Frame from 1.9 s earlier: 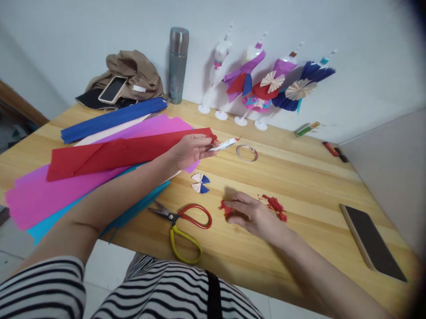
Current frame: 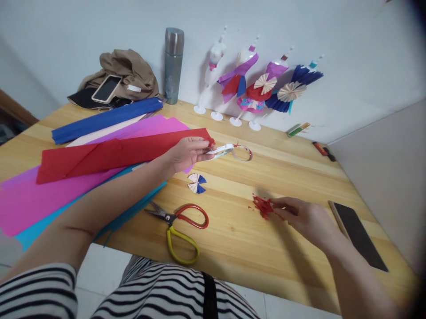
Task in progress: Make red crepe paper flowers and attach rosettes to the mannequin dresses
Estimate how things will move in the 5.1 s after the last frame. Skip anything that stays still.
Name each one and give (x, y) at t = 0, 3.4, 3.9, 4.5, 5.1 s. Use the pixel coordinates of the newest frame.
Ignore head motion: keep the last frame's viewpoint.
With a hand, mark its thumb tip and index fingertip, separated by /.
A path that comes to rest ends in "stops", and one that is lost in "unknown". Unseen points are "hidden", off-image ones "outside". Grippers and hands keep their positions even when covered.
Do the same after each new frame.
white tape roll: (222, 150) (215, 149) (215, 148) (230, 150) (215, 156)
small red crepe paper flower: (211, 144) (206, 146) (205, 146) (214, 146) (207, 156)
left hand: (209, 143)/(210, 145) (207, 147)/(205, 147) (203, 143)/(207, 146) (213, 147)/(215, 149) (211, 155)/(206, 156)

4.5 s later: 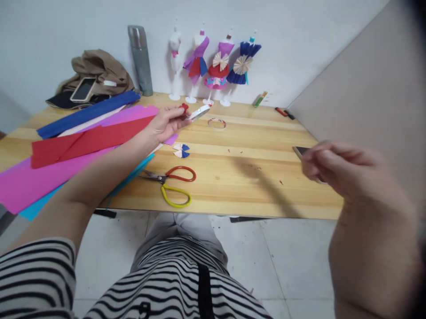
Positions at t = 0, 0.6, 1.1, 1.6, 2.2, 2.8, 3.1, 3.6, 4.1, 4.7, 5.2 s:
white tape roll: (199, 113) (189, 120) (189, 120) (188, 122) (187, 127) (184, 123) stops
small red crepe paper flower: (184, 109) (182, 121) (183, 123) (184, 123) (184, 125) (188, 130) (188, 130) (190, 134) stops
left hand: (184, 110)/(185, 111) (185, 118)/(182, 122) (185, 120)/(183, 126) (185, 121)/(186, 126) (186, 124)/(186, 130) (190, 129)/(189, 134) (189, 130)/(188, 134) (191, 136)/(190, 139) (192, 138)/(193, 142) (193, 138)/(192, 142) (191, 136)/(191, 140)
right hand: (312, 148)/(304, 158) (196, 149)/(197, 154) (208, 141)/(199, 139) (198, 129)/(188, 124) (196, 137)/(193, 137) (190, 124)/(190, 126) (192, 124)/(192, 127) (193, 125)/(193, 130) (192, 127)/(200, 133) (193, 122)/(192, 126) (192, 131)/(193, 132)

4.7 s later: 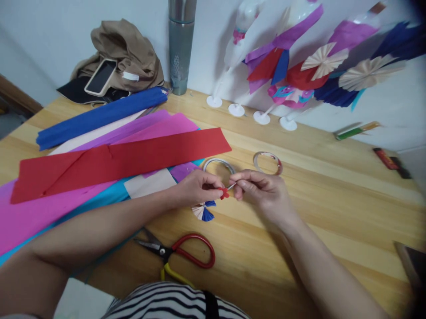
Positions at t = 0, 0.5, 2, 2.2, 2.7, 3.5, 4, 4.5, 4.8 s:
small red crepe paper flower: (224, 192) (224, 191) (219, 179) (220, 180) (221, 186) (223, 186) (220, 183) (224, 182) (227, 186)
left hand: (227, 198)/(222, 197) (224, 192)/(223, 197) (219, 180)/(218, 190) (217, 181)/(217, 191) (216, 187)/(214, 197) (221, 189)/(219, 191) (218, 181)/(214, 187) (220, 181)/(218, 188) (223, 185)/(222, 191)
right hand: (236, 179)/(232, 179) (228, 187)/(228, 182) (231, 190)/(235, 193) (223, 193)/(227, 197) (217, 192)/(220, 197) (218, 193)/(222, 197) (222, 191)/(226, 196) (220, 194)/(224, 199) (218, 196)/(228, 201)

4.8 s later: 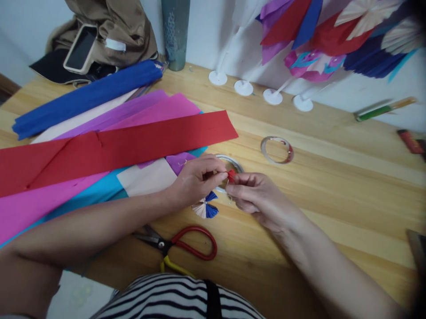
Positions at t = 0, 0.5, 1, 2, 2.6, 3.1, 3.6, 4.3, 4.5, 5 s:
small red crepe paper flower: (232, 176) (222, 165) (229, 175) (231, 179) stops
left hand: (226, 175)/(225, 181) (218, 163)/(216, 172) (228, 173)/(222, 179) (229, 179)/(221, 189) (229, 180)/(224, 191) (228, 180)/(227, 188) stops

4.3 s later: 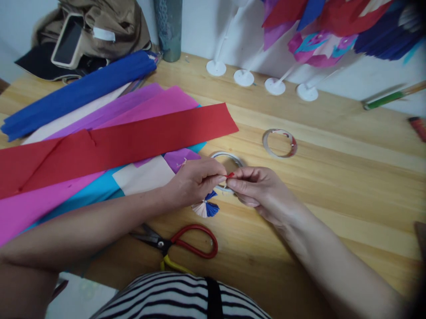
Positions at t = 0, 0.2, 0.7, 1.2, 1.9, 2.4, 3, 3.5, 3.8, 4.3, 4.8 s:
small red crepe paper flower: (230, 176) (230, 176) (231, 178) (231, 177) (231, 182) (234, 188) (233, 186) (230, 186) (230, 184) (228, 183) (227, 186)
left hand: (224, 177)/(223, 183) (224, 176)/(223, 183) (225, 178)/(224, 186) (225, 177)/(223, 185) (228, 181)/(227, 187) (224, 185)/(229, 192) (227, 187)/(229, 190) (230, 189)/(231, 190) (230, 182)/(220, 191) (228, 187)/(223, 189) (222, 192)/(223, 192)
right hand: (224, 180)/(229, 183) (222, 183)/(228, 183) (218, 186)/(239, 188) (222, 182)/(237, 181) (227, 183)/(233, 190) (237, 187)/(232, 194) (233, 183)/(234, 192) (227, 184)/(234, 191) (219, 189)/(232, 189) (219, 189)/(232, 188) (218, 194)/(232, 191)

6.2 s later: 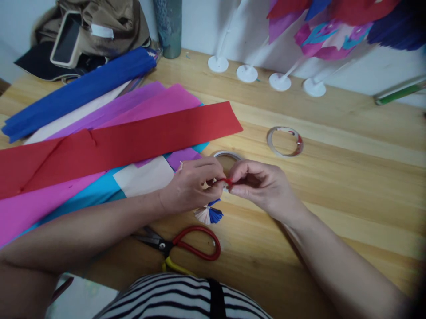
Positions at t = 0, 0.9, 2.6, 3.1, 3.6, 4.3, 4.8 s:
red and yellow handled scissors: (169, 246) (167, 249) (288, 160) (277, 173) (269, 183) (264, 185) (264, 187)
small red crepe paper flower: (228, 183) (217, 159) (215, 156) (217, 158) (219, 161) stops
left hand: (220, 179)/(221, 185) (215, 160)/(213, 167) (215, 160)/(209, 168) (215, 161)/(212, 168) (217, 162)/(219, 167) stops
right hand: (223, 191)/(233, 186) (190, 248)/(188, 252) (279, 184)/(256, 153) unknown

